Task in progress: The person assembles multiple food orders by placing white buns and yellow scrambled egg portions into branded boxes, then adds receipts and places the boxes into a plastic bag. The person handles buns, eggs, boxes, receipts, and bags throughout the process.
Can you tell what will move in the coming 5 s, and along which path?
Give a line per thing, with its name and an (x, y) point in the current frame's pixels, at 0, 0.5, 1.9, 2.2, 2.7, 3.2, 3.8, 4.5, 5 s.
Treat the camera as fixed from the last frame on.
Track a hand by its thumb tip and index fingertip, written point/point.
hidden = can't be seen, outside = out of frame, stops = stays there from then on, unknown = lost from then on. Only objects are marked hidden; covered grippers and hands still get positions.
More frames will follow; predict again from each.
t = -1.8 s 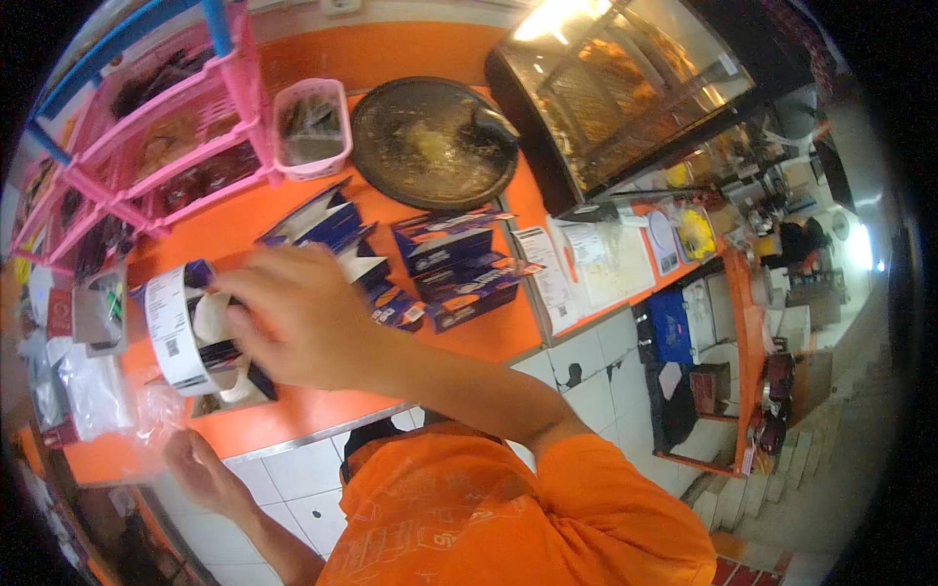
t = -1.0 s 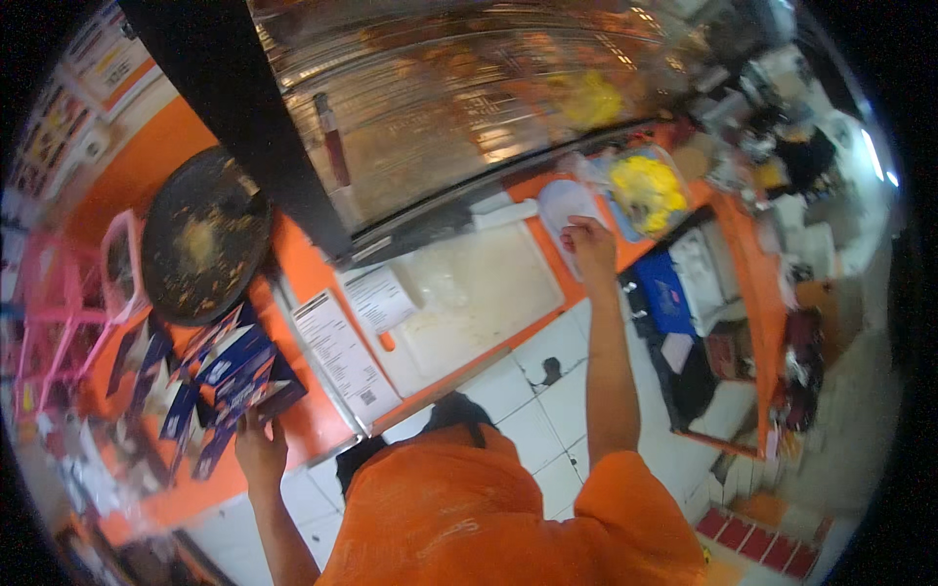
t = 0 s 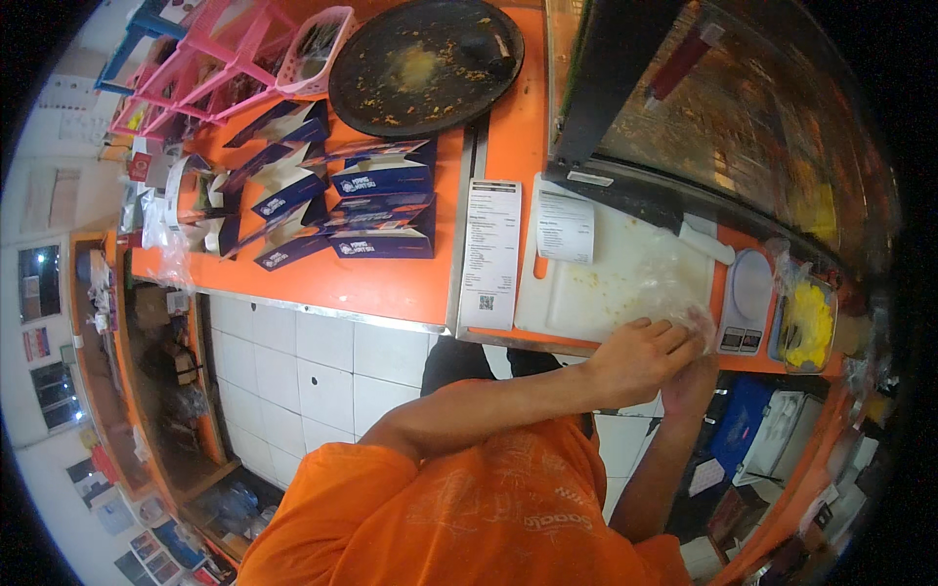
left hand: (664, 371)/(690, 345) (664, 344)/(669, 325) (684, 347)/(692, 321) (727, 390)/(743, 371) (789, 463)/(801, 457) (821, 471)/(824, 469) unknown
right hand: (692, 336)/(684, 312) (692, 315)/(676, 282) (758, 335)/(736, 278) (775, 407)/(783, 343) (817, 482)/(828, 446) (857, 476)/(873, 440) unknown

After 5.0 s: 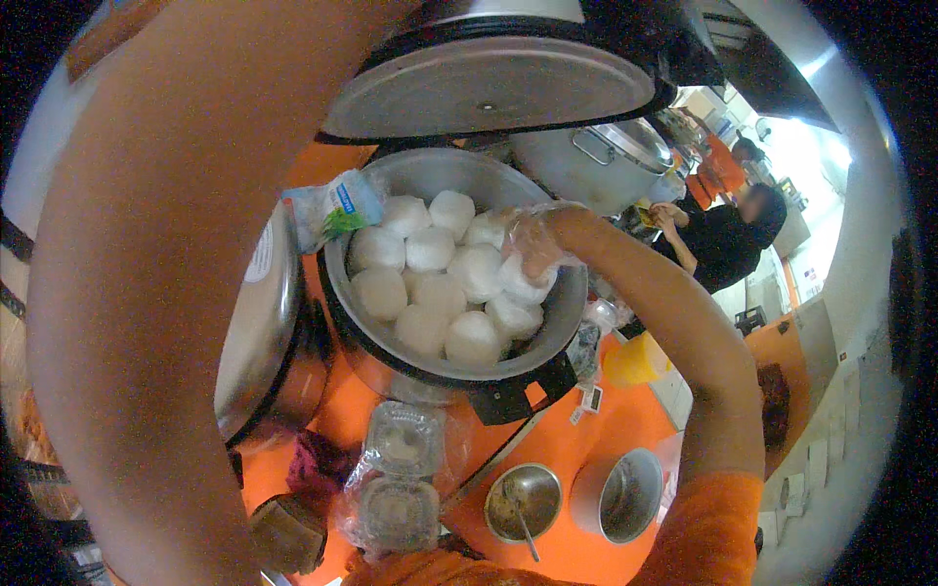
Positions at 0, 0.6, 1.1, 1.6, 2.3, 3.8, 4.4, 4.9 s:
rice cooker lid: (491, 81) (407, 85) (441, 99) (460, 99) (479, 99) (552, 98) (531, 103) (455, 250)
white wrapped bun: (528, 275) (537, 286) (724, 462) (592, 571) (606, 575) stops
white wrapped bun: hidden hidden (680, 400) (595, 566) (605, 550) stops
white wrapped bun: hidden hidden hidden hidden hidden (441, 318) (512, 299) (701, 563)
white wrapped bun: hidden hidden hidden hidden hidden (510, 309) (589, 298) outside
white wrapped bun: hidden hidden hidden hidden hidden (471, 341) (557, 364) outside
left hand: outside (482, 140)/(479, 117) (393, 309)/(390, 286) (365, 334)/(362, 314) (563, 34)/(550, 27) (589, 35)/(578, 24) (583, 52)/(573, 44) (532, 271)/(577, 243)
right hand: (531, 256)/(514, 245) (483, 282)/(473, 275) (679, 449)/(671, 421) (587, 573)/(598, 560) (682, 436)/(678, 417) (445, 320)/(437, 321) (582, 296)/(558, 282) outside/(697, 573)

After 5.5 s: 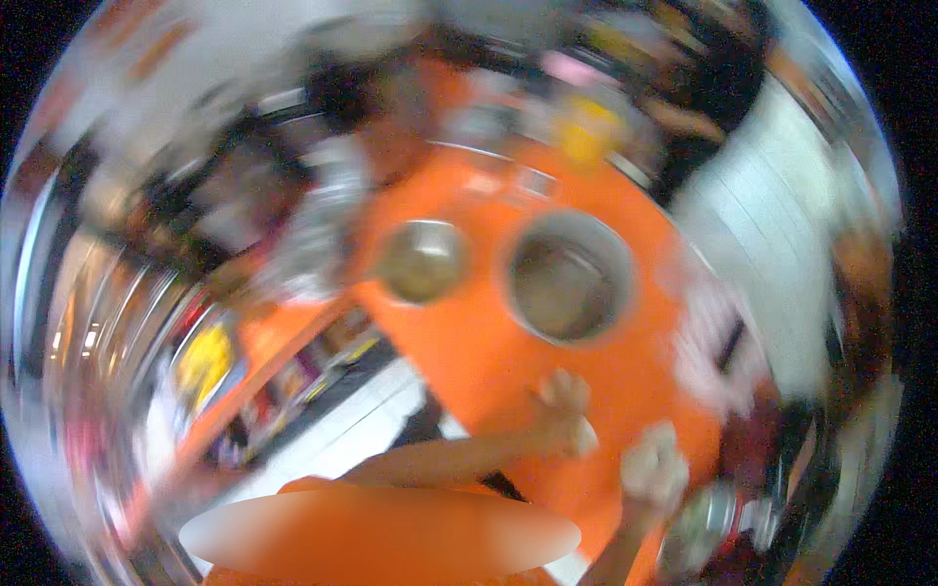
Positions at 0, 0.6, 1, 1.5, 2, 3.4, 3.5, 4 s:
white wrapped bun: (577, 435) (372, 528) (258, 548) (151, 523) (142, 469) (70, 470) (70, 470) hidden
white wrapped bun: (560, 393) (379, 503) (277, 541) (158, 517) (156, 464) hidden hidden hidden
white wrapped bun: (655, 447) (352, 502) (201, 478) (122, 457) (128, 414) hidden hidden hidden
white wrapped bun: (668, 476) (368, 509) (206, 467) (123, 448) (129, 414) hidden hidden hidden
white wrapped bun: (640, 472) (356, 544) (200, 523) (121, 478) (118, 438) (69, 454) (69, 454) hidden
left hand: (589, 438)/(585, 387) (379, 436)/(386, 401) (260, 565)/(259, 537) (148, 530)/(148, 515) (151, 469)/(146, 464) (65, 422)/(59, 417) (40, 394)/(34, 391) (52, 402)/(47, 394)
right hand: (676, 459)/(662, 434) (325, 379)/(313, 387) (186, 466)/(189, 475) (116, 446)/(121, 444) (122, 414)/(131, 412) (38, 372)/(30, 369) (36, 369)/(27, 368) (69, 394)/(64, 373)

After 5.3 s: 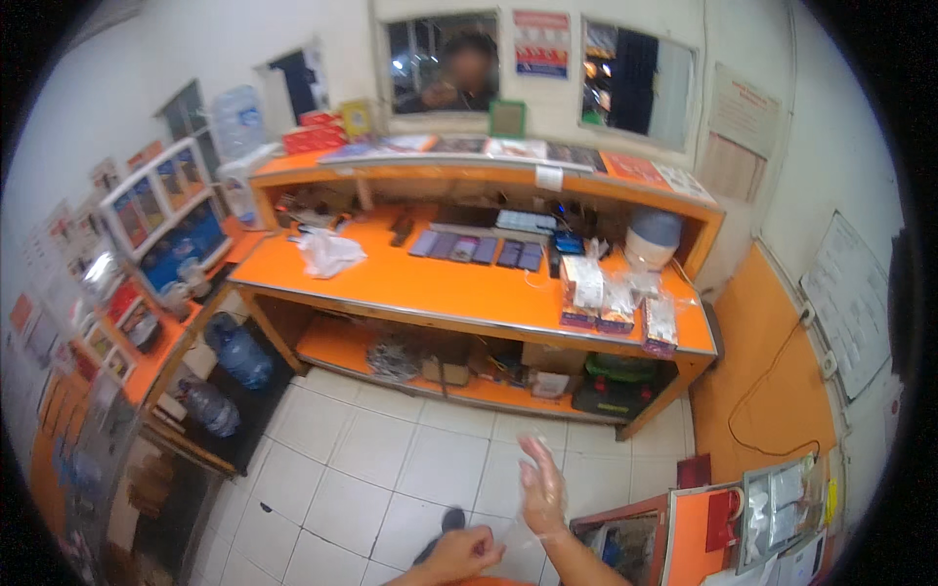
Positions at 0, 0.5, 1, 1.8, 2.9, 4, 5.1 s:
plastic bag of food boxes: (582, 290) (576, 244) (573, 265) (567, 173) hidden hidden hidden
left hand: (500, 553)/(490, 550) (540, 308)/(540, 312) (558, 305)/(556, 289) (503, 307)/(505, 300) (456, 302)/(463, 286) unknown
right hand: (529, 474)/(535, 443) (594, 295)/(606, 291) (576, 330)/(584, 322) (596, 196)/(601, 195) (468, 159)/(492, 141) unknown

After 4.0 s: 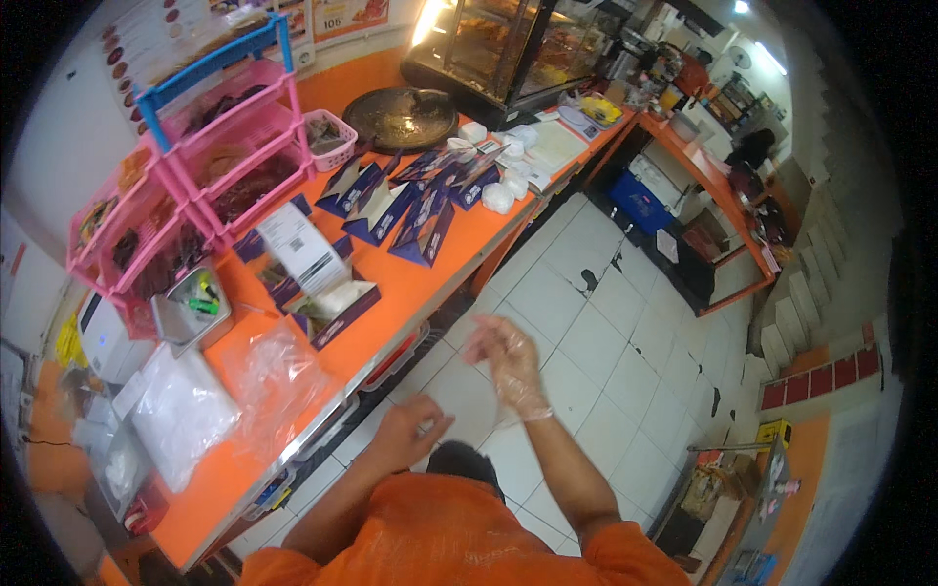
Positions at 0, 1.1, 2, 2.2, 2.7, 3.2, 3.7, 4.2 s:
blue branded food box: (352, 185) (352, 185) (352, 185) (352, 185) (352, 185) (352, 185) (349, 206) (338, 183)
white wrapped bun: (497, 196) (431, 210) hidden hidden hidden hidden hidden hidden
white wrapped bun: (514, 185) (514, 185) (520, 181) (522, 143) (369, 227) (382, 204) stops
white wrapped bun: (459, 145) (459, 145) (459, 145) (459, 145) (459, 145) (459, 150) (467, 116) (337, 169)
left hand: (446, 422)/(438, 421) (411, 288)/(382, 274) (359, 242)/(336, 254) (358, 231)/(329, 243) (365, 261)/(334, 253) (322, 222)/(306, 223) (334, 209)/(306, 232) (329, 221)/(307, 224)
right hand: (482, 336)/(472, 321) (434, 245)/(422, 243) (518, 191)/(514, 173) (525, 134)/(500, 145) (379, 242)/(354, 230) (446, 151)/(451, 147) (468, 104)/(453, 118) (347, 188)/(345, 189)

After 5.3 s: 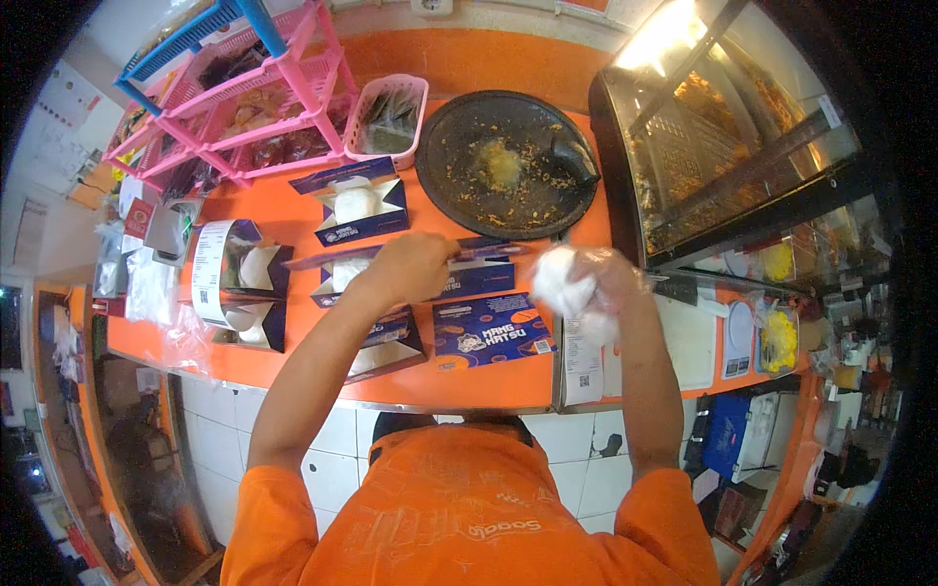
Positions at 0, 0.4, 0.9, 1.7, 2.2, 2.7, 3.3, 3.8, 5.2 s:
blue branded food box: (476, 270) (462, 252) (455, 257) (460, 275) stops
blue branded food box: (491, 328) (491, 328) (491, 328) (491, 328) (494, 343) (472, 341) (480, 336) (493, 341) (611, 353)
white wrapped bun: (561, 280) (460, 271) (454, 260) (458, 271) stops
white wrapped bun: (598, 327) (598, 327) (598, 327) (613, 326) (577, 370) (495, 352) (490, 342) (487, 349) (607, 354)
left hand: (438, 269)/(449, 256) (429, 235)/(447, 223) (437, 230)/(457, 225) (461, 384)/(471, 352) (443, 356)/(459, 339) (426, 334)/(431, 328) (430, 330)/(436, 317) (435, 348)/(442, 332) (694, 388)/(699, 381)
right hand: (558, 276)/(530, 259) (467, 291)/(446, 256) (466, 278)/(447, 266) (590, 335)/(593, 294) (562, 384)/(541, 350) (477, 361)/(467, 330) (482, 370)/(476, 369) (456, 352)/(466, 320) (774, 354)/(775, 355)

